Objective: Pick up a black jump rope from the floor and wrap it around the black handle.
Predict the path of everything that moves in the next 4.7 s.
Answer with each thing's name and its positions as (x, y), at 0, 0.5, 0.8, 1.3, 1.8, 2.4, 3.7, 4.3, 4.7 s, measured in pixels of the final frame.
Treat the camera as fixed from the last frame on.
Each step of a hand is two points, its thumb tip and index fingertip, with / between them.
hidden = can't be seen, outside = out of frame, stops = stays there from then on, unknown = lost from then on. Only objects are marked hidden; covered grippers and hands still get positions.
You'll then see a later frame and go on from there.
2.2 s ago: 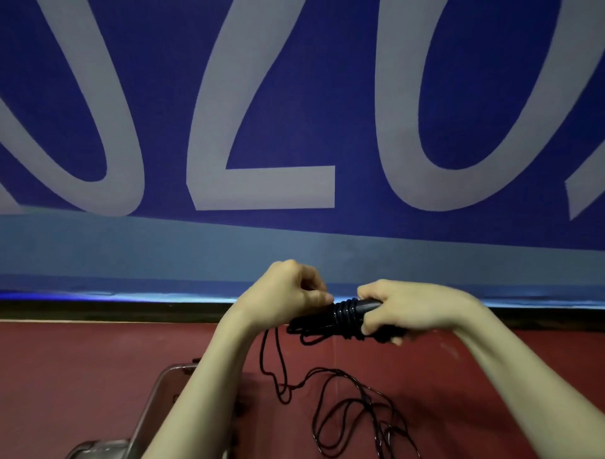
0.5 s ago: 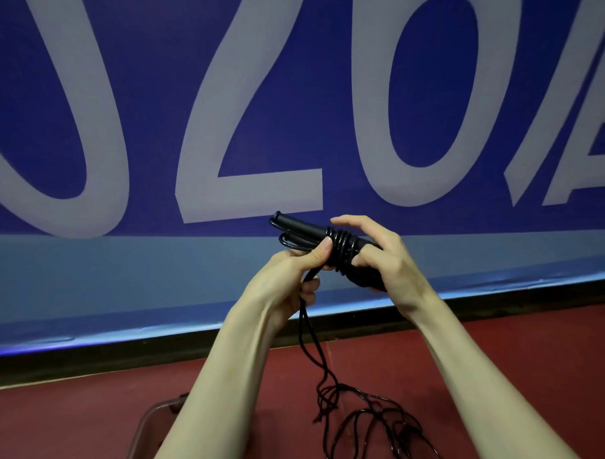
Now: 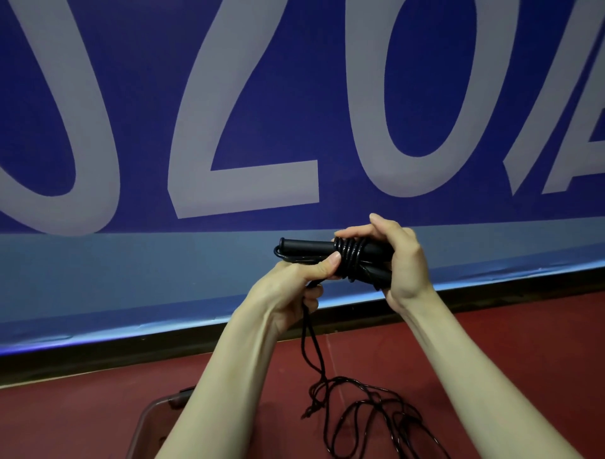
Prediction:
black jump rope with black handles: (348, 258) (355, 265) (344, 250) (354, 266) (348, 262) (349, 263) (359, 304) (383, 224) (379, 224)
left hand: (342, 259)/(341, 260) (352, 265)/(347, 273) (337, 241)/(338, 252) (352, 260)/(351, 273) (340, 254)/(345, 267) (345, 258)/(349, 275) (332, 287)/(328, 294) (359, 237)/(384, 251) (359, 248)/(368, 260)
right hand: (369, 215)/(337, 238) (379, 229)/(355, 247) (360, 218)/(348, 228) (382, 222)/(380, 253) (375, 229)/(380, 261) (366, 242)/(376, 260) (361, 268)/(381, 274) (424, 190)/(421, 220) (426, 192)/(424, 229)

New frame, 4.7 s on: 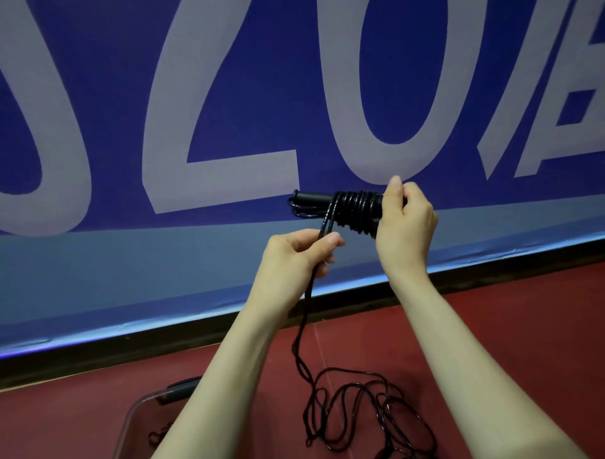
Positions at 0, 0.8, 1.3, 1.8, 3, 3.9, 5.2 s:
black jump rope with black handles: (353, 210) (344, 230) (338, 267) (344, 244) (358, 190) (345, 271) (340, 212)
left hand: (334, 235)/(344, 246) (325, 257)/(322, 280) (271, 264)/(280, 261) (301, 233)/(294, 237) (322, 212)/(327, 244) (299, 290)/(289, 294) (310, 217)/(318, 244)
right hand: (398, 177)/(397, 213) (353, 216)/(369, 224) (339, 243)/(356, 254) (371, 201)/(386, 224) (389, 185)/(388, 197) (338, 237)/(363, 249) (382, 180)/(385, 213)

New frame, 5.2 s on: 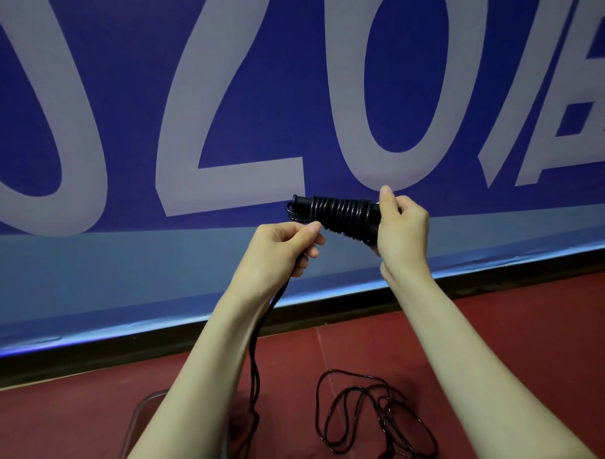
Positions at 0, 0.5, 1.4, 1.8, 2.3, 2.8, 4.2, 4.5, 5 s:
black jump rope with black handles: (345, 217) (341, 228) (329, 220) (331, 231) (337, 223) (346, 222) (343, 243) (350, 228) (362, 221)
left hand: (317, 221)/(324, 246) (311, 224)/(319, 226) (311, 205)/(324, 224) (313, 214)/(307, 245) (317, 215)/(320, 252) (316, 223)/(322, 254) (315, 239)/(307, 251) (326, 228)/(337, 248) (337, 236)/(334, 238)
right hand: (385, 187)/(388, 218) (358, 206)/(360, 228) (377, 182)/(375, 208) (362, 218)/(365, 230) (373, 211)/(373, 221) (377, 223)/(386, 226) (371, 204)/(377, 225) (388, 194)/(389, 218) (397, 201)/(405, 226)

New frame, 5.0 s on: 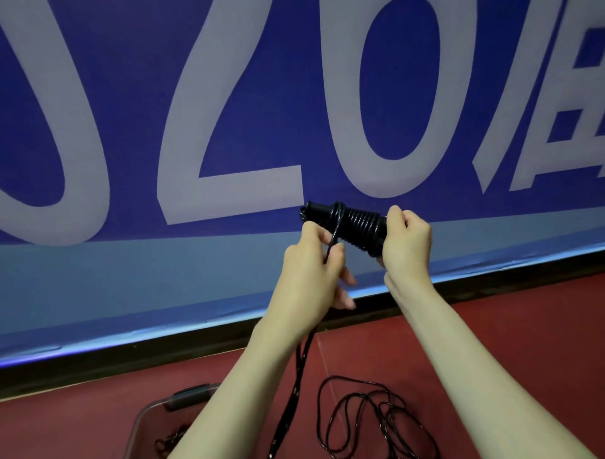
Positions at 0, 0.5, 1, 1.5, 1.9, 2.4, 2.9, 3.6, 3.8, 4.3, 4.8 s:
black jump rope with black handles: (359, 228) (369, 219) (354, 226) (340, 287) (339, 276) (348, 237) (356, 228) (350, 290) (347, 296) (334, 242) (350, 227)
left hand: (335, 243)/(332, 245) (341, 242)/(361, 248) (311, 265)/(316, 281) (297, 268)/(304, 260) (291, 255)/(289, 261) (314, 233)/(301, 246) (324, 249)/(324, 279) (301, 280)/(299, 287) (310, 282)/(300, 281) (302, 231)/(287, 251) (309, 231)/(318, 256)
right hand: (393, 208)/(400, 232) (401, 213)/(407, 225) (371, 221)/(379, 223) (335, 250)/(360, 259) (367, 231)/(370, 247) (392, 199)/(395, 230) (381, 222)/(386, 227) (351, 256)/(369, 260) (356, 260)/(370, 263) (375, 204)/(383, 233) (381, 223)/(384, 228)

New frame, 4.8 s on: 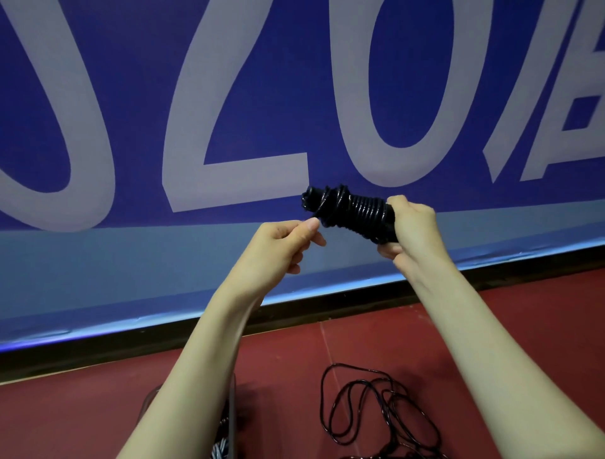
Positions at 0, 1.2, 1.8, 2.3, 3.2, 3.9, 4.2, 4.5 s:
black jump rope with black handles: (357, 214) (321, 249) (315, 253) (323, 251) (316, 253) (292, 244) (285, 245) (287, 243)
left hand: (317, 218)/(325, 243) (299, 223)/(309, 224) (287, 246)/(272, 225) (270, 241)/(267, 211) (254, 229)/(265, 221) (251, 221)/(248, 208) (246, 229)/(251, 217) (251, 230)/(253, 217)
right hand: (389, 211)/(392, 216) (330, 272)/(304, 217) (326, 290)/(297, 225) (339, 291)/(302, 228) (336, 281)/(292, 227) (319, 253)/(273, 217) (308, 254)/(266, 217) (314, 251)/(271, 215)

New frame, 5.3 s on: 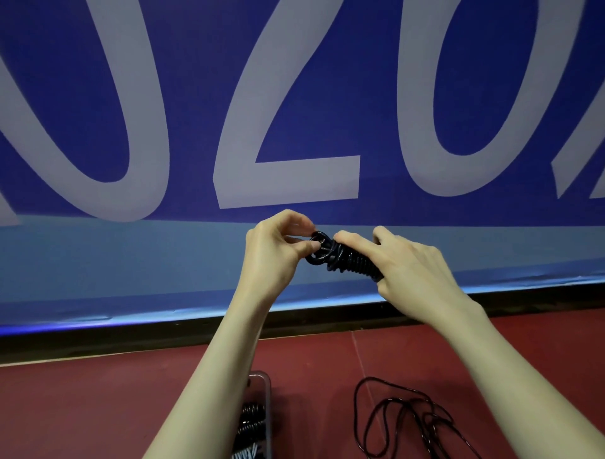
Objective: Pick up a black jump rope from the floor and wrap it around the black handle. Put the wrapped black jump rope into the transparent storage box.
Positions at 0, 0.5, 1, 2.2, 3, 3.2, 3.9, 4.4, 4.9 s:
black jump rope with black handles: (352, 259) (347, 257) (346, 265) (340, 294) (233, 414) (231, 420) (243, 435) (236, 441) (236, 441)
left hand: (317, 244)/(313, 233) (313, 241)/(314, 237) (312, 242)/(319, 249) (275, 270)/(278, 269) (219, 433)/(223, 388) (217, 442)/(217, 403) outside/(224, 419) (308, 413)/(322, 413) outside
right hand: (386, 259)/(334, 217) (381, 261)/(335, 219) (382, 263)/(334, 223) (360, 319)/(349, 293) (266, 425)/(253, 389) (266, 431)/(269, 387) (263, 434)/(271, 392) (377, 405)/(369, 404) outside

